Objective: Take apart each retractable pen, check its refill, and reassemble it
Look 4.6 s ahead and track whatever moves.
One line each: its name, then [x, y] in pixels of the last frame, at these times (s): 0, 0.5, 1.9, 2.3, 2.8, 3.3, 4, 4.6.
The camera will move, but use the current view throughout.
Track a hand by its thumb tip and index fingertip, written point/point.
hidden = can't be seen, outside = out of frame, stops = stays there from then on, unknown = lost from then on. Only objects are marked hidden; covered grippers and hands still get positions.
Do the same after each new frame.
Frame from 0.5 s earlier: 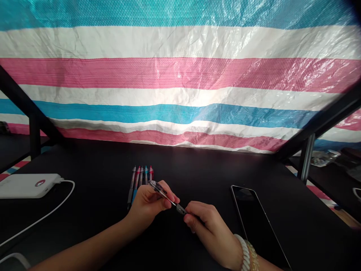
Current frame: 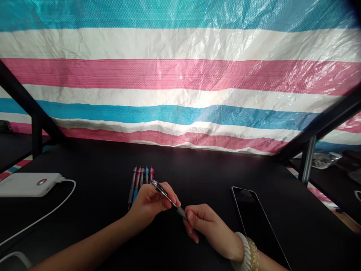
black retractable pen with gray grip: [171, 202] [172, 198] [163, 191] [162, 192] [161, 189] [158, 188] [159, 193] [159, 193]
left hand: [177, 203]/[176, 206] [174, 190]/[161, 162] [165, 176]/[158, 160] [165, 178]/[158, 162] [166, 177]/[159, 161] [164, 174]/[158, 161] [153, 168]/[151, 154] [146, 162]/[149, 152]
right hand: [183, 208]/[191, 232] [178, 218]/[178, 237] [178, 222]/[176, 240] [179, 223]/[176, 241] [179, 224]/[176, 240] [179, 225]/[175, 239] [177, 224]/[175, 237] [178, 212]/[171, 194]

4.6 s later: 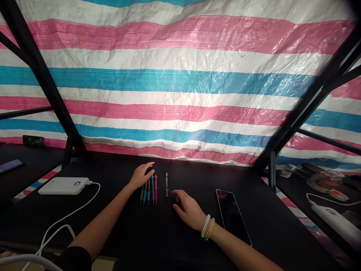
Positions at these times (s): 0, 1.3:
black retractable pen with gray grip: [167, 187] [176, 210]
bunch of blue and pink retractable pens: [149, 190] [169, 221]
left hand: [153, 170]/[155, 163] [171, 198]/[175, 189]
right hand: [176, 206]/[172, 194] [181, 225]/[175, 216]

